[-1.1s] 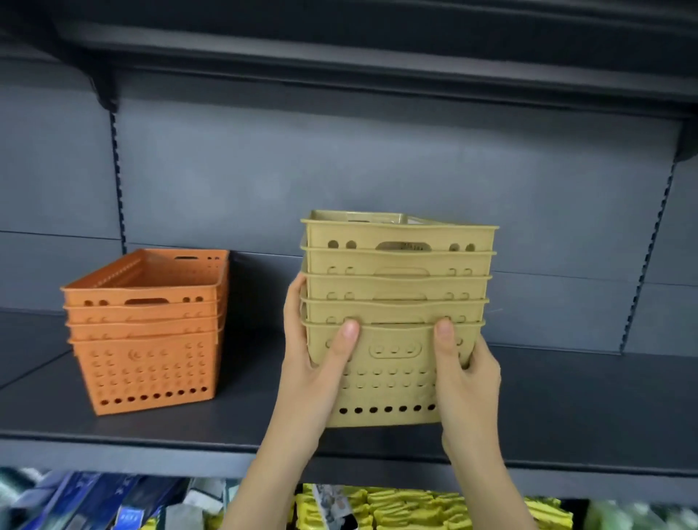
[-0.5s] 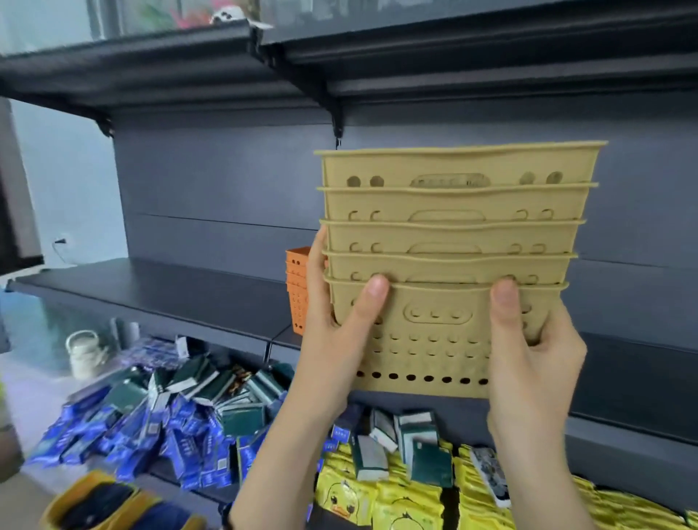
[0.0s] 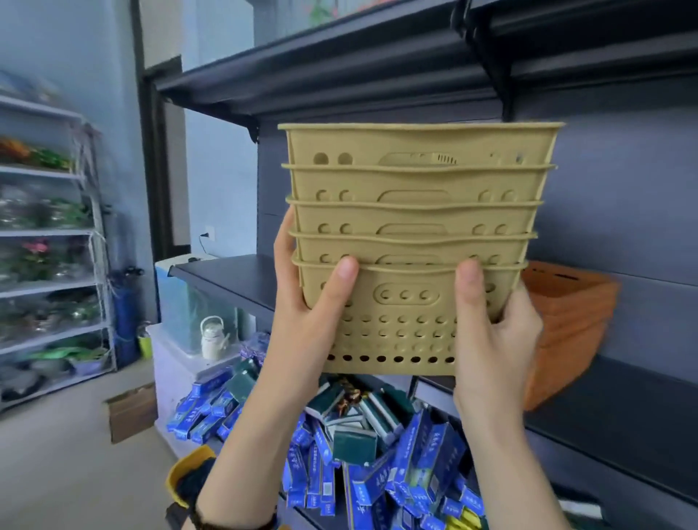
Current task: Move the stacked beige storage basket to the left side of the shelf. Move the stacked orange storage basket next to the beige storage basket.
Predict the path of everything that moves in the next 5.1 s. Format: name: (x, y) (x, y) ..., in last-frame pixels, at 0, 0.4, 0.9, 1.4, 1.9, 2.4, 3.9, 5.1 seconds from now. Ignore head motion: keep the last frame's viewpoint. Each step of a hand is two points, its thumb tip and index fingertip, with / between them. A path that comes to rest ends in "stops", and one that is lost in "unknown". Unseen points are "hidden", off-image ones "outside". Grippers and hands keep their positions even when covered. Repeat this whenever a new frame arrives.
stack of beige baskets: (412, 249) (274, 241) (207, 238) (228, 245) (258, 244) (260, 242) (273, 242) (273, 242)
stack of orange baskets: (562, 328) (562, 328) (562, 328) (562, 328) (562, 328) (562, 328) (562, 328) (460, 283)
left hand: (350, 261)/(297, 208) (226, 238)/(204, 213) (169, 224)/(155, 211) (191, 229)/(195, 220) (229, 231)/(233, 224) (246, 228)/(231, 211) (268, 270)/(281, 263) (485, 297)/(499, 266)
right hand: (473, 269)/(464, 250) (291, 242)/(296, 238) (206, 230)/(221, 229) (219, 231)/(233, 234) (272, 237)/(293, 239) (244, 228)/(275, 216) (292, 290)/(312, 281) (467, 322)/(574, 303)

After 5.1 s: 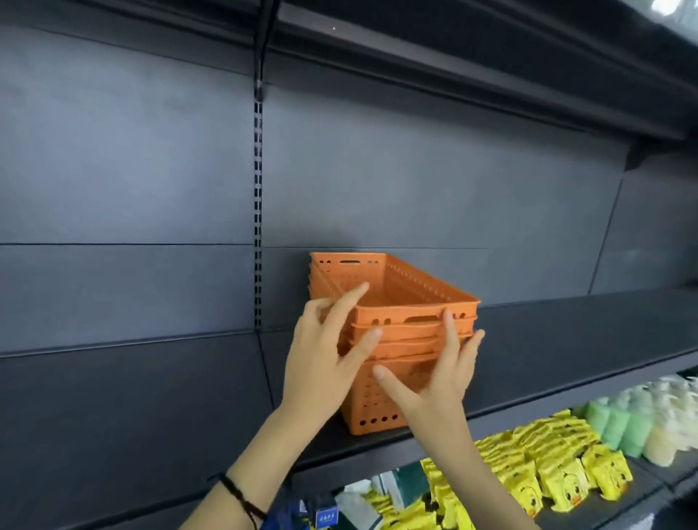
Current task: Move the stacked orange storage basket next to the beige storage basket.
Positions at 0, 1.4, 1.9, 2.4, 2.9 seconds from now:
stack of orange baskets: (390, 337) (373, 327) (44, 393) outside outside
left hand: (378, 329)/(369, 282) (292, 327)/(215, 316) outside outside outside
right hand: (370, 372)/(445, 304) (399, 326)/(404, 271) (150, 374)/(209, 293) (30, 373)/(123, 278) (1, 347)/(94, 273)

